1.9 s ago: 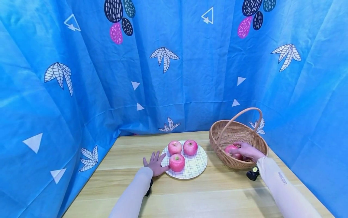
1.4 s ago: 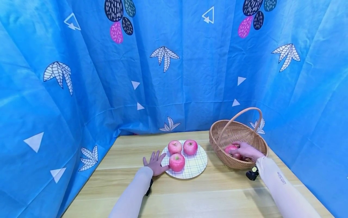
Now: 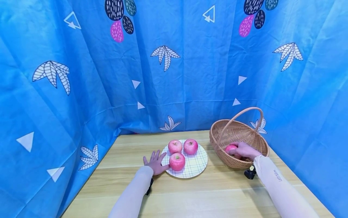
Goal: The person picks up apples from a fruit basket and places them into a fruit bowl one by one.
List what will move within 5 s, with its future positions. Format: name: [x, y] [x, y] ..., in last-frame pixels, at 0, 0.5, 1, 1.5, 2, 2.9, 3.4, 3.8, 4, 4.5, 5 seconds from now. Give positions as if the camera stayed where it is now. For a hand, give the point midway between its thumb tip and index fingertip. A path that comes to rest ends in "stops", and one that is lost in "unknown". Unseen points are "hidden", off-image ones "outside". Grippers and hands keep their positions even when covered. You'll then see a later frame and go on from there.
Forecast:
red apple: [233, 151] [232, 151] [232, 150] [233, 149] [235, 148] [237, 144] [237, 142] [238, 141] [238, 140] [237, 139] [235, 139]
right hand: [226, 150] [226, 149] [226, 149] [228, 148] [230, 144] [232, 140] [232, 138] [232, 135] [232, 134] [230, 134] [229, 133]

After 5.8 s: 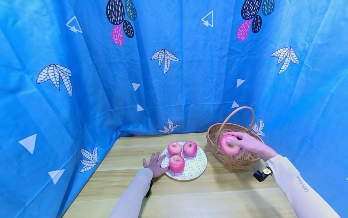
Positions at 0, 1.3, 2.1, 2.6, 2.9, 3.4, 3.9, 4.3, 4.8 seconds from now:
red apple: [230, 144] [221, 143] [217, 141] [212, 142] [209, 142] [205, 144] [201, 150] [200, 153] [198, 157]
right hand: [224, 139] [217, 143] [213, 138] [209, 138] [205, 138] [201, 141] [197, 146] [196, 149] [193, 152]

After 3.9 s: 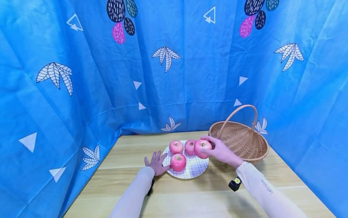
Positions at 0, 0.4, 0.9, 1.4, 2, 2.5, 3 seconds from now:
red apple: [203, 149] [202, 152] [200, 156] [197, 157] [196, 159] [195, 161] [195, 162]
right hand: [198, 145] [197, 148] [195, 151] [193, 153] [191, 155] [190, 158] [190, 159]

